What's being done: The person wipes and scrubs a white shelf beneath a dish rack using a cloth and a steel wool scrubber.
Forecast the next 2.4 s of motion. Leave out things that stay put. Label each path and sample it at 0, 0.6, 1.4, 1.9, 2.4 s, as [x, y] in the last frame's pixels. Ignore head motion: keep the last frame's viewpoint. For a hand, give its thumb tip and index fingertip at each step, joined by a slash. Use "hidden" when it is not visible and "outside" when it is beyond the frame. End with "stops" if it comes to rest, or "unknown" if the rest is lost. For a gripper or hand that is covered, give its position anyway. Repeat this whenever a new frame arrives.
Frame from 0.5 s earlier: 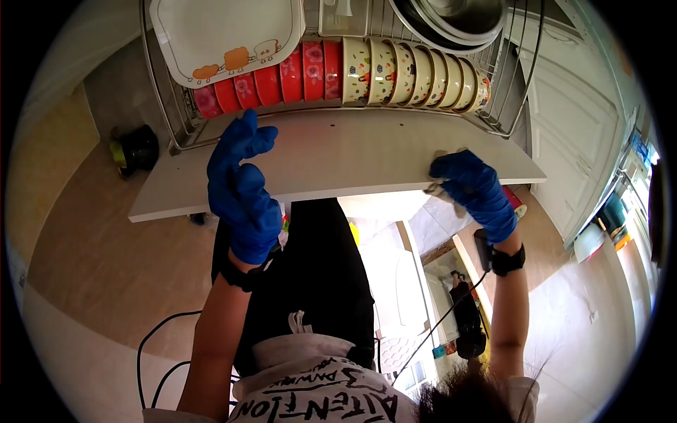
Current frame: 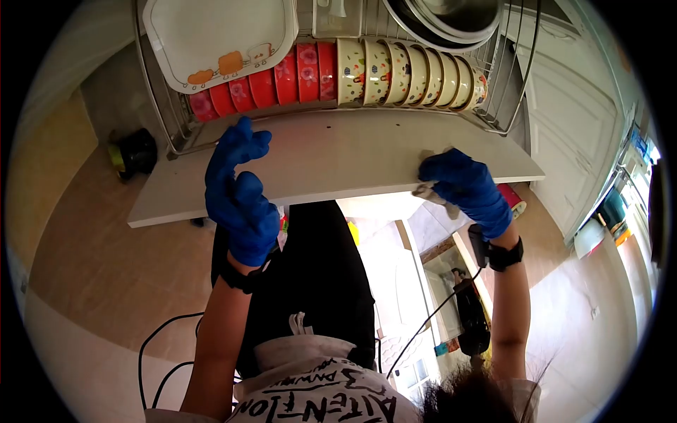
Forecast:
beige cleaning cloth: [435, 188] [430, 188] [396, 157] [413, 167] [430, 161]
right hand: [432, 186]/[425, 174] [432, 184]/[424, 171] [373, 174]/[377, 168] [370, 173]/[380, 177] [425, 177]/[426, 167]

